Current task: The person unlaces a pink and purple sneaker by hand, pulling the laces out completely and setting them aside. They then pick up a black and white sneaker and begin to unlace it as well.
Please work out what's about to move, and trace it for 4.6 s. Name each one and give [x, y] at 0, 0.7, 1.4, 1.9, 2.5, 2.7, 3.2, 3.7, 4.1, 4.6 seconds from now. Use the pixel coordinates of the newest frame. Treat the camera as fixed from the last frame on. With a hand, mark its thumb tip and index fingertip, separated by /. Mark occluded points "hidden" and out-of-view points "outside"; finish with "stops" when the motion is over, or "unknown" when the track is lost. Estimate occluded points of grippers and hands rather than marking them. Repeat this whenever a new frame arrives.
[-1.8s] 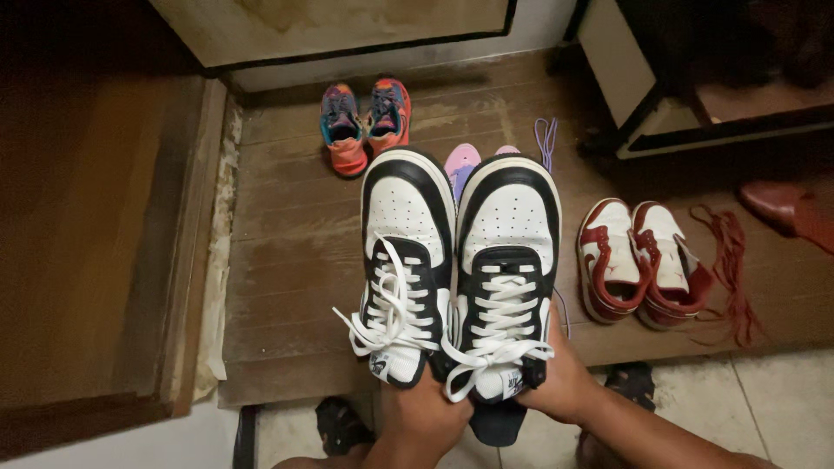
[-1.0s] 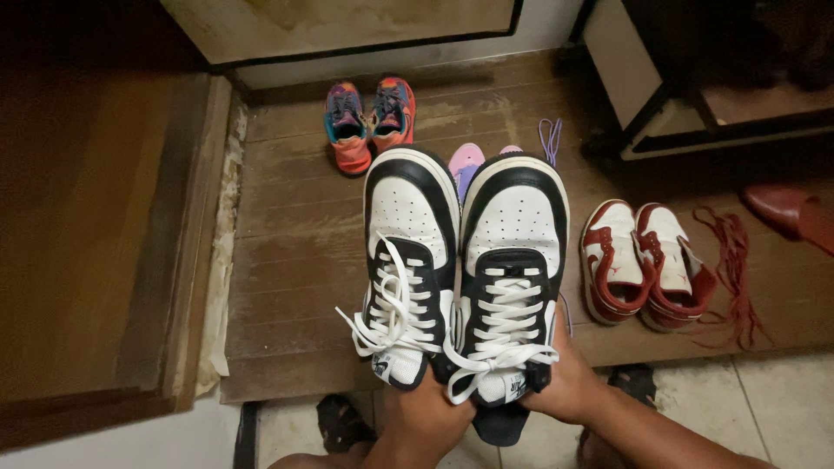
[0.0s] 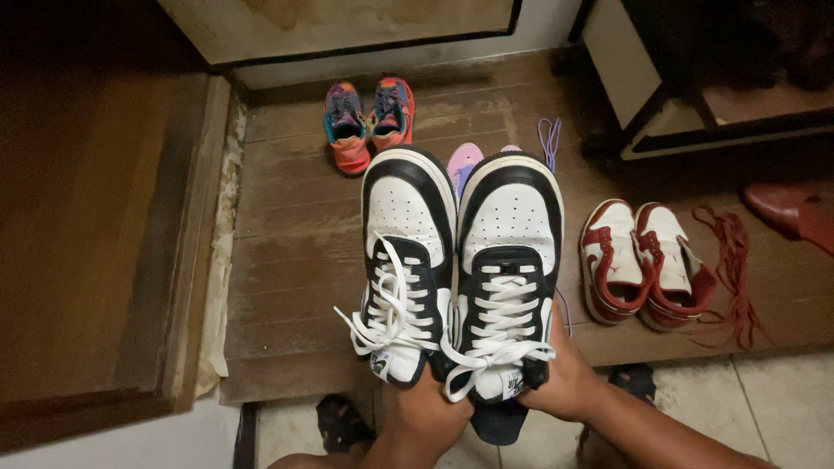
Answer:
white shoelace: [500, 332] [499, 332] [497, 329] [495, 320] [493, 306] stops
left hand: [469, 374]/[448, 338] [475, 370]/[449, 334] [465, 369]/[446, 340] [474, 356]/[449, 321] [462, 345]/[447, 319] [463, 341]/[449, 318] [464, 343]/[450, 323] [457, 350]/[445, 325] [457, 349]/[448, 324] [457, 351]/[442, 330]
right hand: [495, 380]/[517, 289] [492, 381]/[525, 281] [496, 380]/[524, 278] [495, 372]/[511, 281] [495, 358]/[510, 274] [499, 358]/[511, 275] [500, 358]/[509, 275] [497, 355]/[503, 276] [496, 357]/[506, 275] [496, 357]/[507, 271]

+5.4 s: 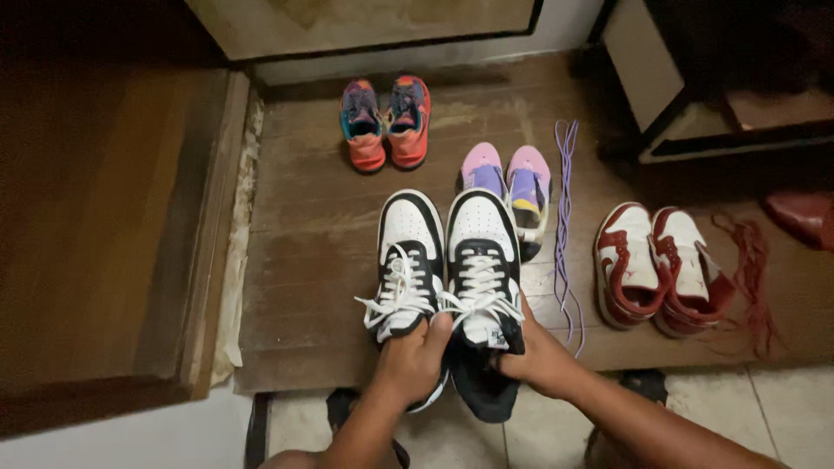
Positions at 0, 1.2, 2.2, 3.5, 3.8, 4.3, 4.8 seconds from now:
black and white sneaker: [409, 287] [403, 283] [392, 273] [374, 275] stops
black and white sneaker: [483, 297] [474, 331] [490, 313] [532, 286] [528, 265] [544, 272] [540, 273]
white shoelace: [480, 293] [451, 303] [467, 284] [526, 283] [524, 273] [533, 273] [523, 259]
left hand: [444, 317]/[444, 319] [400, 279]/[394, 289] [434, 328]/[418, 304] [500, 329]/[503, 305] [495, 317]/[495, 290] [470, 275]/[470, 238] [379, 253]/[388, 262]
right hand: [496, 362]/[500, 286] [478, 349]/[491, 315] [499, 336]/[519, 301] [539, 357]/[549, 293] [557, 341]/[557, 271] [571, 340]/[584, 253] [563, 333]/[558, 267]

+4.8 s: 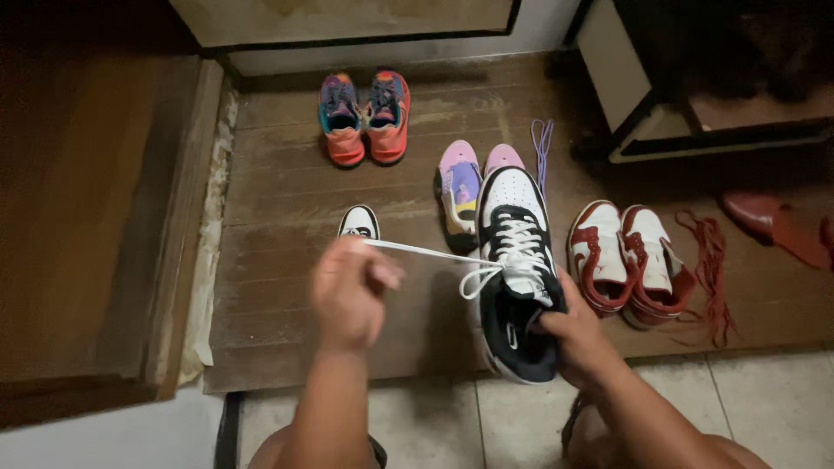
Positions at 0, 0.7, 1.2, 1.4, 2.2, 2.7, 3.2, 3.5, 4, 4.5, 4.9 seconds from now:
black and white sneaker: [517, 270] [498, 281] [522, 268] [547, 259] [498, 260] [509, 264] [492, 265] [494, 267] [507, 252] [507, 256] [501, 262]
white shoelace: [502, 254] [482, 261] [514, 266] [541, 260] [481, 260] [500, 255] [481, 263] [485, 254] [509, 244] [503, 248] [495, 258]
left hand: [359, 248]/[369, 257] [431, 272]/[413, 240] [532, 382]/[507, 382] [512, 423]/[482, 413] [505, 316]/[490, 325] [531, 399]/[517, 396] [460, 296]/[453, 283] [462, 288]/[458, 266] [485, 305]/[465, 253] [465, 316]/[458, 257] [477, 297]/[470, 273]
right hand: [540, 327]/[535, 264] [521, 337]/[531, 270] [532, 313]/[549, 270] [551, 297]/[561, 259] [511, 326]/[542, 259] [518, 310]/[542, 257] [511, 325]/[532, 255] [510, 320]/[529, 258] [516, 313]/[540, 252] [504, 315]/[541, 252] [508, 329]/[542, 245]

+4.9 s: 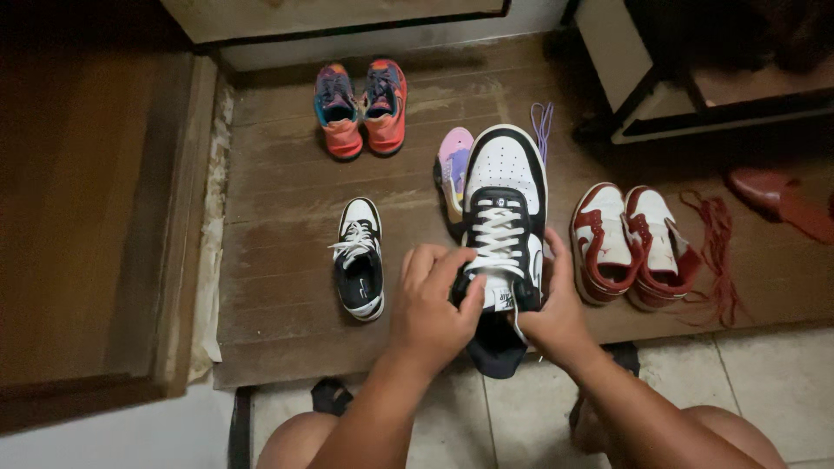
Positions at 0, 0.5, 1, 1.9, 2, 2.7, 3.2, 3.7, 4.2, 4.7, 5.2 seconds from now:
black and white sneaker: [503, 245] [493, 251] [499, 249] [546, 245] [570, 234] [492, 268] [493, 271] [491, 274] [499, 255] [509, 255] [481, 258]
white shoelace: [496, 241] [479, 253] [485, 258] [509, 233] [548, 213] [474, 252] [477, 253] [472, 256] [486, 253] [486, 248] [451, 256]
left hand: [479, 281]/[471, 257] [464, 280]/[458, 278] [473, 284]/[465, 284] [241, 234]/[242, 232] [227, 237]/[229, 234] [489, 291]/[481, 280] [438, 253]/[422, 250] [470, 267]/[453, 278] [464, 295]/[467, 250] [392, 244]/[396, 253] [363, 235]/[353, 222]
right hand: [511, 312]/[544, 227] [512, 321]/[540, 232] [518, 320]/[547, 228] [564, 296]/[586, 223] [577, 293]/[593, 228] [517, 328]/[530, 245] [511, 323]/[529, 248] [516, 324]/[535, 248] [513, 321]/[544, 242] [522, 308]/[549, 237] [501, 318]/[528, 240]

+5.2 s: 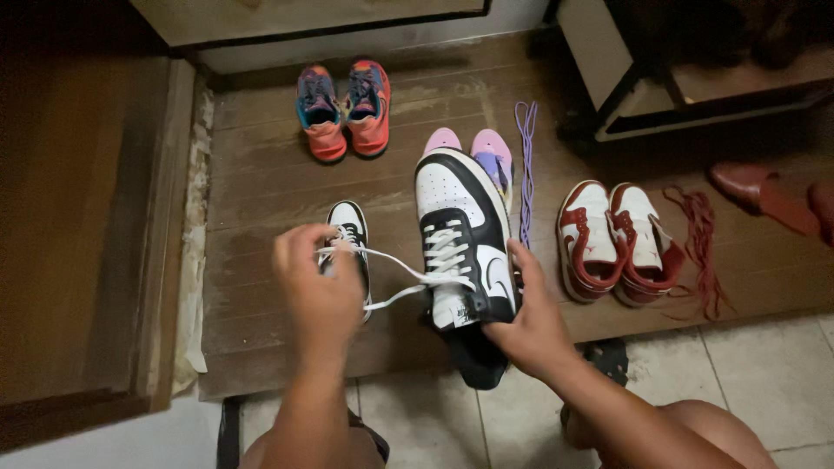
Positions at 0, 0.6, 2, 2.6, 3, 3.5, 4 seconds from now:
black and white sneaker: [465, 261] [436, 277] [488, 299] [430, 252] [451, 269] [405, 240] [485, 284]
white shoelace: [434, 261] hidden [477, 279] [434, 233] [456, 245] [409, 224] [491, 267]
left hand: [343, 242]/[333, 230] [476, 292]/[476, 286] [471, 306]/[457, 302] [408, 269]/[393, 283] [419, 276]/[404, 288] [385, 261]/[370, 275] [476, 300]/[462, 298]
right hand: [487, 321]/[512, 242] [480, 338]/[479, 262] [489, 290]/[497, 267] [578, 253]/[592, 241] [508, 275]/[518, 266] [520, 291]/[523, 255] [483, 291]/[489, 281]

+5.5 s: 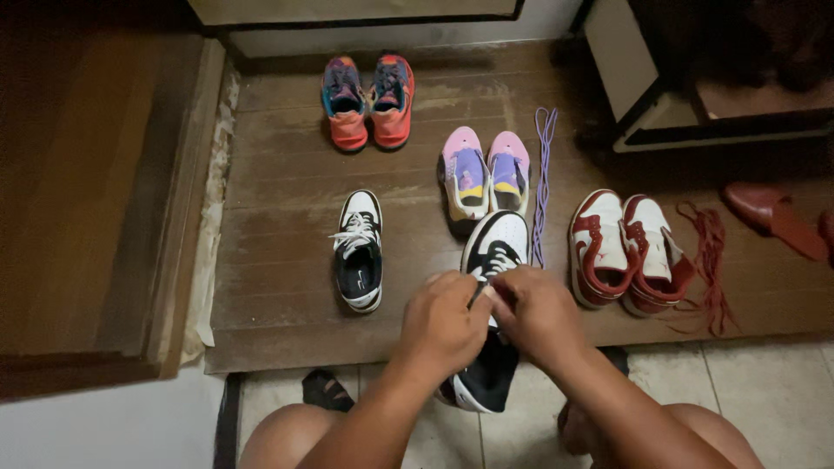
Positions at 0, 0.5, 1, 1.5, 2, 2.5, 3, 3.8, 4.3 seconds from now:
black and white sneaker: [489, 300] [465, 259] [498, 281] [502, 282] [450, 249] [500, 275] [456, 249] [490, 242] [466, 256]
white shoelace: [498, 266] [483, 244] [507, 258] [507, 260] [468, 238] [503, 252] [467, 235] [489, 229] [458, 251]
left hand: [485, 294]/[474, 298] [448, 257]/[438, 256] [490, 289]/[476, 291] [496, 288]/[482, 299] [433, 247]/[418, 268] [482, 277]/[471, 287] [428, 250]/[414, 272] [461, 265]/[450, 277] [492, 275]/[485, 272]
right hand: [487, 292]/[494, 281] [554, 261]/[555, 260] [497, 284]/[499, 273] [500, 292]/[504, 279] [578, 253]/[571, 268] [490, 284]/[494, 270] [539, 302]/[543, 299] [493, 314]/[490, 270] [474, 319]/[504, 268]

